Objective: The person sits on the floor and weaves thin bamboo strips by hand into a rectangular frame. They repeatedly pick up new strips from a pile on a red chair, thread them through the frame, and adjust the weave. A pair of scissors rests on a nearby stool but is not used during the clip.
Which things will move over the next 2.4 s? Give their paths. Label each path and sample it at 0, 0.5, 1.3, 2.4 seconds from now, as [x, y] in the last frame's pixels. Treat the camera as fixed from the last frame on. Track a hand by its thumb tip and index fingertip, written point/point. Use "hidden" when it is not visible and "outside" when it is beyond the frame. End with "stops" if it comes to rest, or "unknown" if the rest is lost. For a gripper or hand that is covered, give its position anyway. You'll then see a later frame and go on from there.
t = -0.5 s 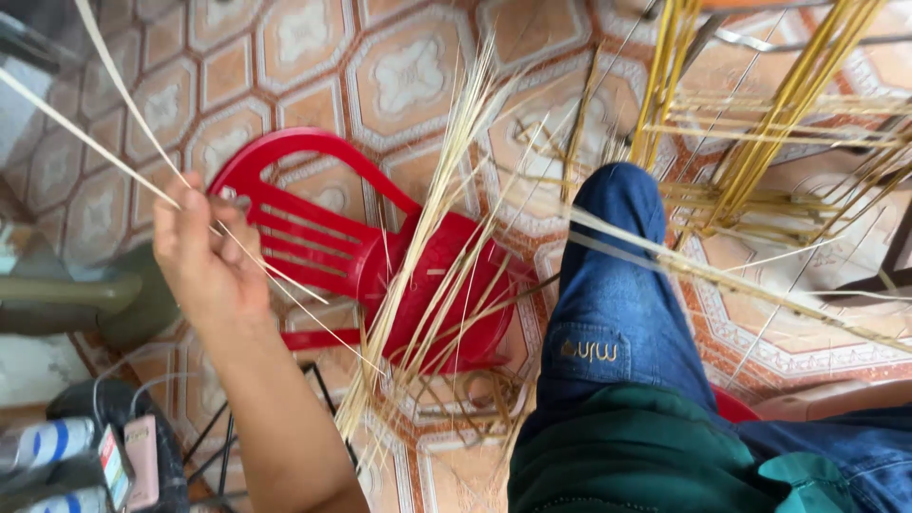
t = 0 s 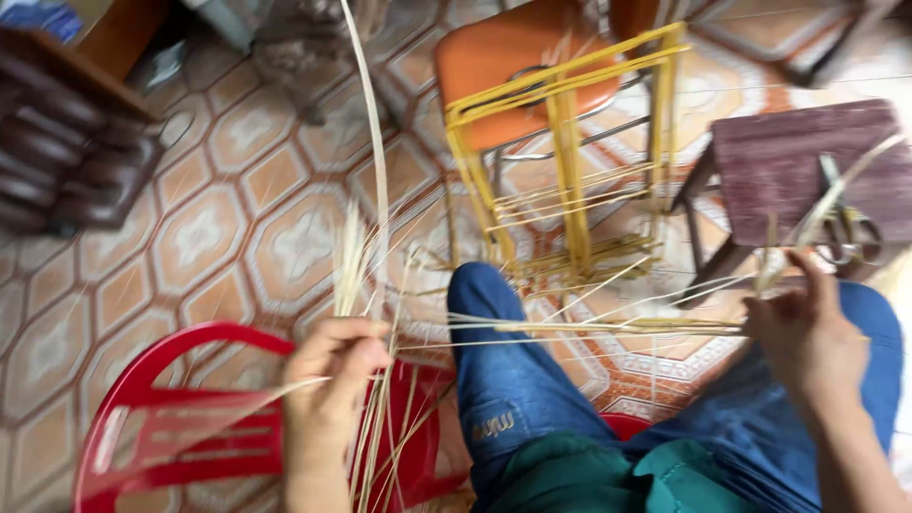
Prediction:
thin pale bamboo strips: [373, 335] [683, 352] hidden [580, 307]
partly woven bamboo frame: [677, 326] [649, 351] stops
left hand: [372, 351]/[373, 334] [643, 403]/[646, 397] [877, 450]/[909, 418] [587, 312]/[619, 288]
right hand: [749, 306]/[795, 264] [769, 345]/[744, 321] unknown

